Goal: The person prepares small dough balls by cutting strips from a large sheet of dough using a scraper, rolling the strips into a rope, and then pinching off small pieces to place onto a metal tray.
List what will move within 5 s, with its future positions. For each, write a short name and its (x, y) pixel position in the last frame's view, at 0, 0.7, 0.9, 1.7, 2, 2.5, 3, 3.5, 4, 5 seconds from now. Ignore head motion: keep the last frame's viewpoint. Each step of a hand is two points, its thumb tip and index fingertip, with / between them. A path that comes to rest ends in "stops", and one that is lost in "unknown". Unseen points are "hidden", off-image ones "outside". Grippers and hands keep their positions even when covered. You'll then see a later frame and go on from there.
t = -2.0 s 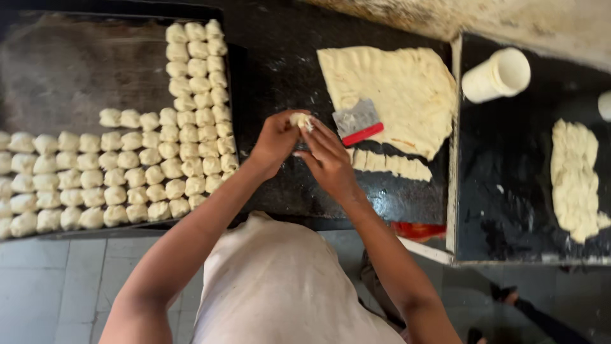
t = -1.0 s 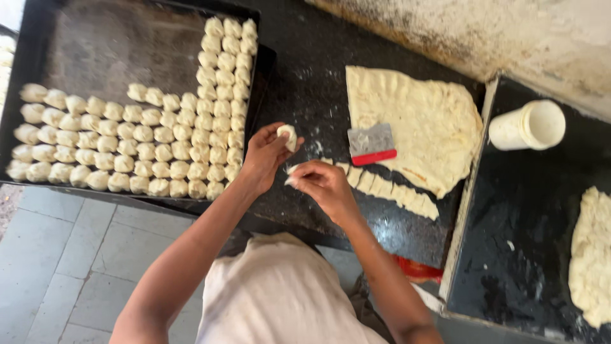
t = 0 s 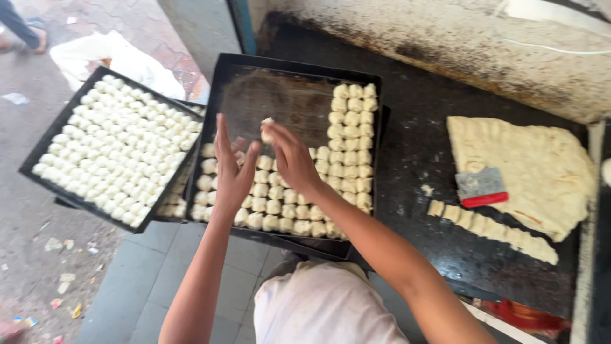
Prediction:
small dough ball: (266, 131) (265, 143) stops
small dough ball: (436, 207) (436, 207) (437, 208) (438, 209) (433, 211) (400, 174) (423, 212) (426, 233) (423, 230) (289, 189)
left hand: (248, 147)/(225, 123) (306, 155)/(310, 134) (393, 209)/(405, 185) (435, 203)/(437, 201) (442, 214)/(444, 212) (414, 176)/(414, 174) (442, 221)/(442, 200) (441, 232)/(446, 225) (440, 249)/(447, 230) (298, 195)/(289, 165)
right hand: (271, 150)/(259, 134) (440, 240)/(446, 227) (438, 215)/(442, 201) (456, 218)/(458, 201) (455, 226)/(459, 209) (443, 230)/(438, 222) (445, 224)/(439, 213) (453, 245)/(459, 231) (457, 254)/(460, 240) (314, 209)/(308, 184)

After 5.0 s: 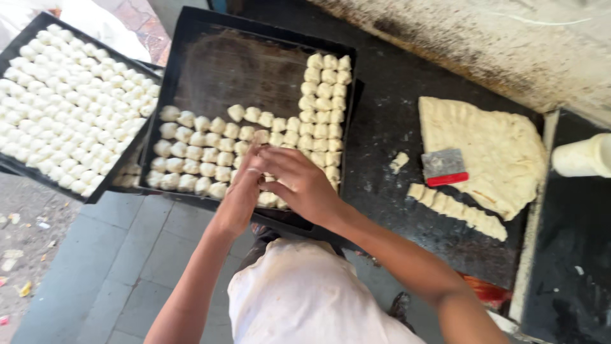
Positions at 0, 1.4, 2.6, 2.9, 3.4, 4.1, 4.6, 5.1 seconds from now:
small dough ball: (258, 168) (219, 132) stops
small dough ball: (416, 191) (367, 186) (371, 172) (368, 194) (259, 177) (261, 155) (262, 137) (262, 137)
small dough ball: hidden (424, 210) (424, 210) (424, 210) (424, 210) (424, 210) (370, 192) (399, 184)
small dough scrap: (399, 161) (392, 200) hidden hidden hidden hidden hidden hidden
left hand: (258, 167)/(251, 141) (379, 185)/(380, 177) (374, 185)/(375, 171) (361, 189)/(362, 184) (248, 183)/(255, 164) (194, 115)/(199, 110) (375, 193)/(385, 179) (409, 198)/(412, 189)
right hand: (274, 181)/(266, 156) (390, 201)/(390, 191) (400, 212)/(405, 197) (374, 192)/(372, 184) (264, 180)/(258, 161) (316, 179)/(316, 169) (398, 197)/(405, 180) (412, 199)/(415, 181)

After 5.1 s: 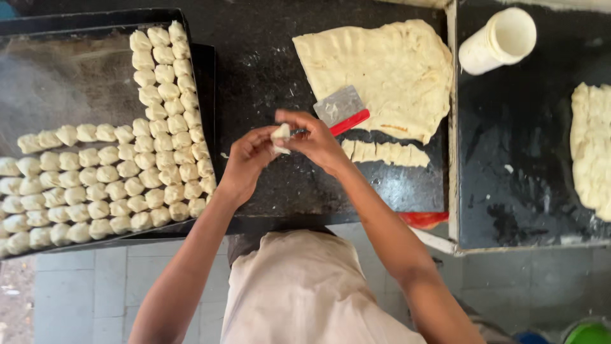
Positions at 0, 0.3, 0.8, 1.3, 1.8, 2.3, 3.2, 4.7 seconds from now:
small dough ball: (281, 138) (278, 153) (247, 148) (217, 167) (34, 220) (31, 207) (27, 187) (27, 187)
small dough ball: (348, 149) (348, 149) (348, 149) (348, 149) (348, 149) (348, 149) (279, 161) (202, 207)
left hand: (275, 154)/(277, 142) (275, 160)/(278, 144) (257, 157)/(253, 148) (215, 179)/(217, 159) (18, 225)/outside outside (277, 170)/(284, 158) (193, 222)/(183, 214)
right hand: (283, 153)/(280, 132) (289, 172)/(280, 153) (288, 180)/(291, 165) (236, 188)/(222, 184) (64, 213)/(24, 198) (90, 187)/(83, 189) (286, 170)/(287, 145) (201, 217)/(195, 214)

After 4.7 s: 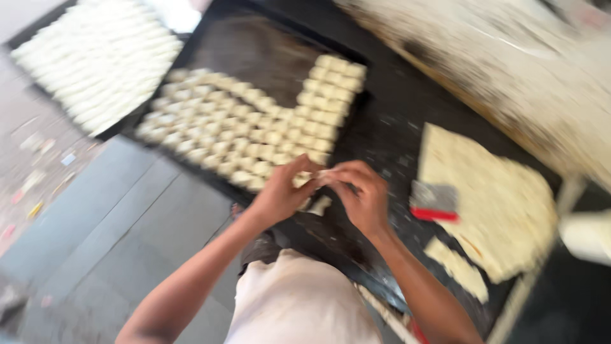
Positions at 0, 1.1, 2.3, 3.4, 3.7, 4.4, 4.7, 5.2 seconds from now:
small dough ball: (323, 177) (183, 68) hidden (205, 62) stops
small dough ball: (445, 249) (445, 249) (415, 240) (381, 221) (373, 193) (383, 198) (376, 200) (354, 188)
left hand: (321, 180)/(319, 170) (139, 106)/(140, 97) (384, 225)/(394, 218) (391, 227)/(401, 220) (383, 208)/(392, 194) (391, 210)/(400, 206) (385, 219)/(397, 211) (354, 183)/(360, 177)
right hand: (328, 182)/(326, 176) (172, 46)/(175, 37) (439, 261)/(449, 251) (401, 244)/(407, 236) (417, 245)/(433, 232) (396, 233)/(401, 219) (395, 222)/(400, 205) (370, 196)/(376, 176)

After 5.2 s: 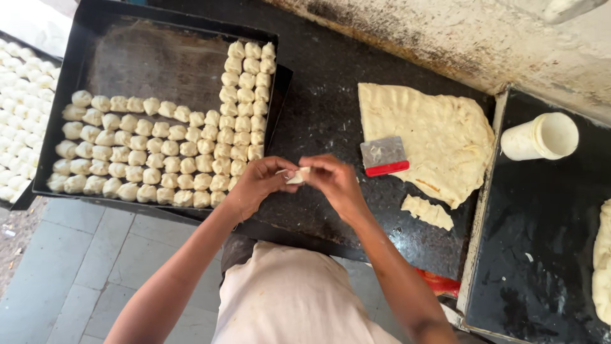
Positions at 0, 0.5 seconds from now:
small dough ball: (298, 175) (221, 121)
left hand: (288, 171)/(293, 164) (226, 133)/(236, 116)
right hand: (306, 177)/(305, 157) (226, 127)/(226, 102)

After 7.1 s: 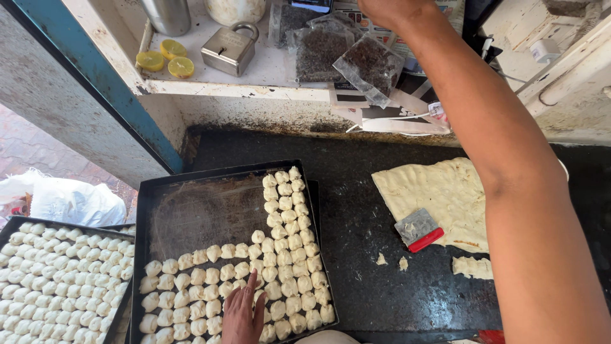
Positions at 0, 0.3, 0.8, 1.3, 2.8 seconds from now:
white charging cable: (396, 118) (396, 118) (396, 118) hidden (415, 206)
left hand: (261, 297)/(252, 269) (262, 296)/(251, 269) (262, 298)/(252, 269) (267, 300)/(260, 273) (399, 206)/(405, 205)

